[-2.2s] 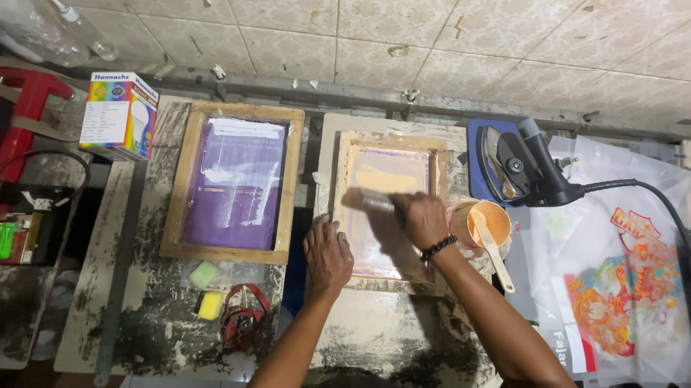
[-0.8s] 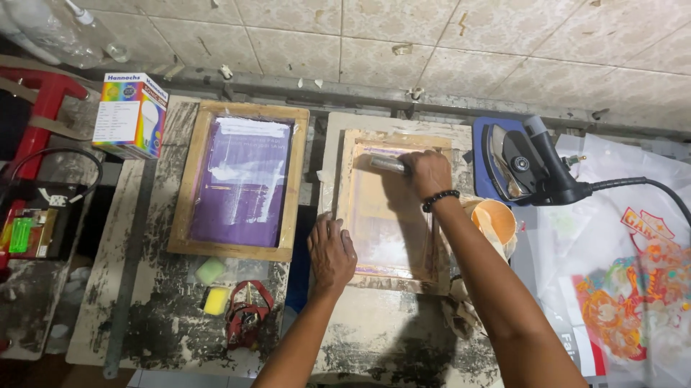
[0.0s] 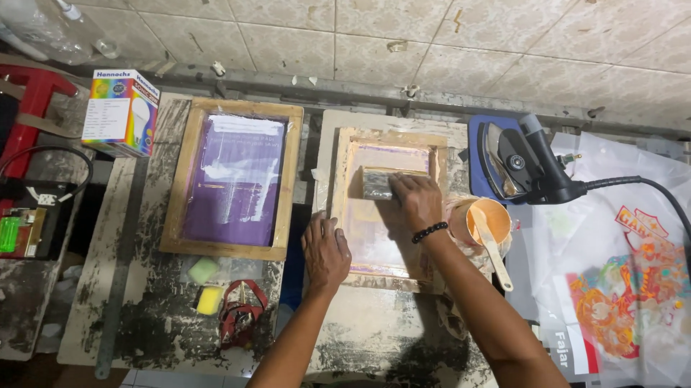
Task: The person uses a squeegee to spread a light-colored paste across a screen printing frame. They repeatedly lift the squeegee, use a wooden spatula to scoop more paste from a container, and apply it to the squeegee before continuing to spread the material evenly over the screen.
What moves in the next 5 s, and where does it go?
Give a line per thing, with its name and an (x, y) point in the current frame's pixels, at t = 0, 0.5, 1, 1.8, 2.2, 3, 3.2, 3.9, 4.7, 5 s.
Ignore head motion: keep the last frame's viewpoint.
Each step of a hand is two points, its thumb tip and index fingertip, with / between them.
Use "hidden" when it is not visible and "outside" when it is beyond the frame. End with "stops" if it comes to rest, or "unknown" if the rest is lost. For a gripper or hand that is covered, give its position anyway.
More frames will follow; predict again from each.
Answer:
metal-handled squeegee: (389, 184) (396, 162) (380, 225) (393, 161) (379, 211) (394, 187) (386, 158) (387, 174) (386, 178) (376, 231)
right hand: (396, 189)/(391, 182) (410, 171)/(404, 164) (397, 230)/(392, 226) (406, 174)/(405, 168) (395, 220)/(395, 218) (406, 200)/(404, 193) (401, 170)/(401, 166) (398, 180)/(395, 178) (401, 177)/(398, 179) (390, 238)/(390, 237)

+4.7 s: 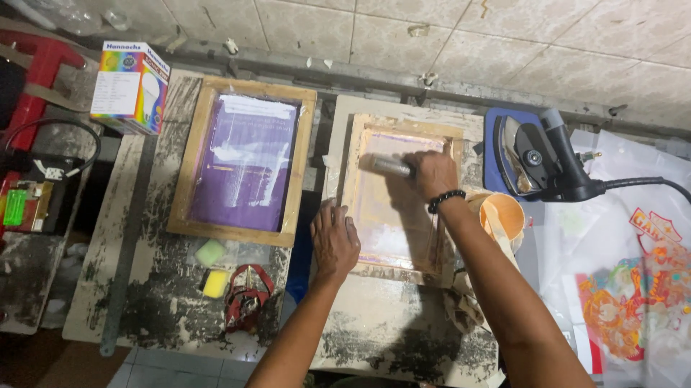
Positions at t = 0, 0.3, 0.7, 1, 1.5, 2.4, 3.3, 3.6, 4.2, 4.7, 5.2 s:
metal-handled squeegee: (397, 168) (386, 221) (426, 199) (431, 207) (452, 226) (535, 199) (402, 243) (373, 228) (384, 226) (396, 213) (397, 212)
wooden spatula: (502, 237) (502, 237) (502, 237) (502, 237) (502, 237) (502, 237) (502, 237) (502, 237) (518, 241) (497, 295) (486, 292)
wooden screen frame with peach paste: (401, 199) (401, 199) (401, 199) (401, 199) (393, 199) (417, 186) (401, 212) stops
left hand: (347, 218)/(346, 210) (346, 217)/(347, 210) (358, 228)/(354, 219) (400, 259)/(394, 257) (353, 278)/(360, 265) (368, 242)/(373, 223) (391, 251)/(378, 241) (354, 223)/(331, 215) (364, 205)/(344, 193) (377, 186)/(352, 170) (375, 183)/(351, 164)
right hand: (413, 168)/(410, 170) (400, 229)/(399, 229) (416, 210)/(426, 199) (431, 208)/(439, 207) (453, 230)/(459, 228) (546, 209)/(549, 203) (394, 264)/(399, 259) (434, 329)/(441, 319) (543, 276)/(544, 278) (547, 329)/(530, 305) (536, 324)/(519, 299)

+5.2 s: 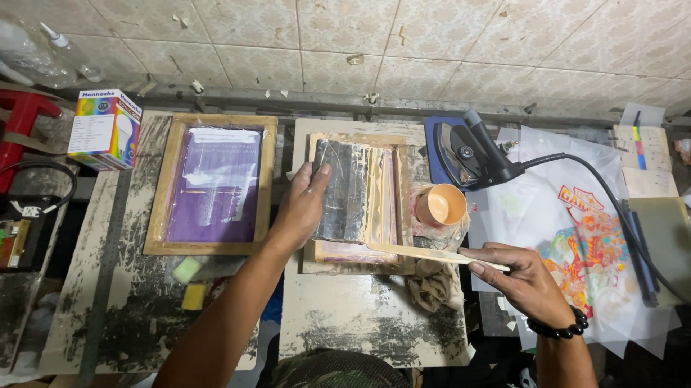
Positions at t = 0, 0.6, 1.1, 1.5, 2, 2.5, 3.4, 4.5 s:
metal-handled squeegee: (350, 194) (350, 193) (351, 200) (348, 213) (330, 238) (311, 243) (307, 236) (305, 232)
wooden spatula: (435, 255) (435, 254) (434, 235) (437, 216) (415, 193) (364, 193) (391, 208) (382, 194)
left hand: (325, 167)/(308, 162) (325, 168)/(308, 162) (326, 174)/(309, 163) (323, 189)/(309, 174) (302, 220)/(304, 212) (287, 223)/(272, 214) (286, 214)/(269, 212) (280, 214)/(268, 211)
right hand: (472, 268)/(458, 252) (468, 266)/(456, 249) (470, 252)/(459, 235) (472, 235)/(463, 218) (434, 211)/(437, 199) (386, 216)/(379, 199) (394, 246)/(400, 225) (383, 230)/(387, 207)

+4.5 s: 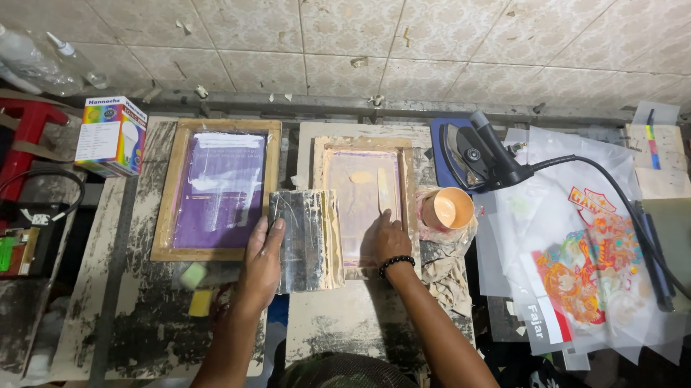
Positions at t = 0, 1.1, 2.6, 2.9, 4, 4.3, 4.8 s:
metal-handled squeegee: (306, 240) (323, 235) (332, 258) (319, 260) (293, 237) (293, 223) (330, 224)
wooden spatula: (384, 198) (424, 280) (429, 233) (417, 205) (353, 204) (372, 231) (437, 228)
left hand: (280, 224)/(268, 220) (300, 212)/(284, 202) (307, 236)/(290, 213) (290, 242)/(285, 221) (266, 219)/(248, 211) (283, 218)/(272, 195) (328, 228)/(294, 200)
right hand: (386, 234)/(390, 211) (468, 297)/(444, 282) (475, 250)/(456, 235) (450, 229)/(440, 212) (380, 250)/(363, 222) (401, 266)/(384, 247) (470, 258)/(456, 248)

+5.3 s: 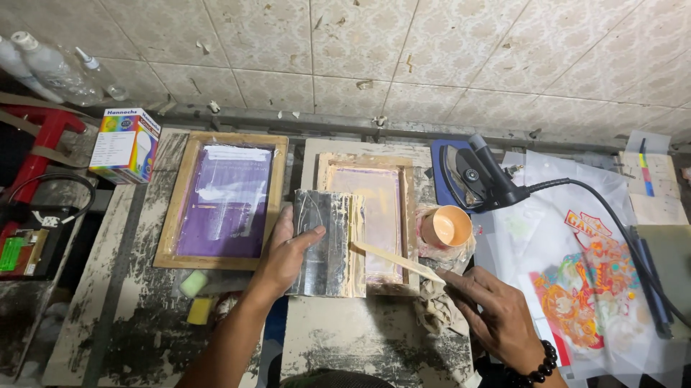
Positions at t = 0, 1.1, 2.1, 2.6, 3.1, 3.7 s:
metal-handled squeegee: (328, 244) (323, 268) (292, 257) (319, 243) (344, 245) (342, 239)
wooden spatula: (408, 264) (415, 230) (370, 231) (426, 239) (456, 278) (443, 304)
left hand: (320, 227)/(287, 204) (315, 251)/(285, 216) (279, 250)/(257, 221) (319, 251)/(310, 239) (331, 268)/(329, 265) (330, 254)/(327, 257)
right hand: (455, 298)/(441, 272) (454, 262)/(445, 239) (388, 264)/(381, 251) (448, 279)/(442, 258) (492, 300)/(472, 282) (487, 318)/(461, 298)

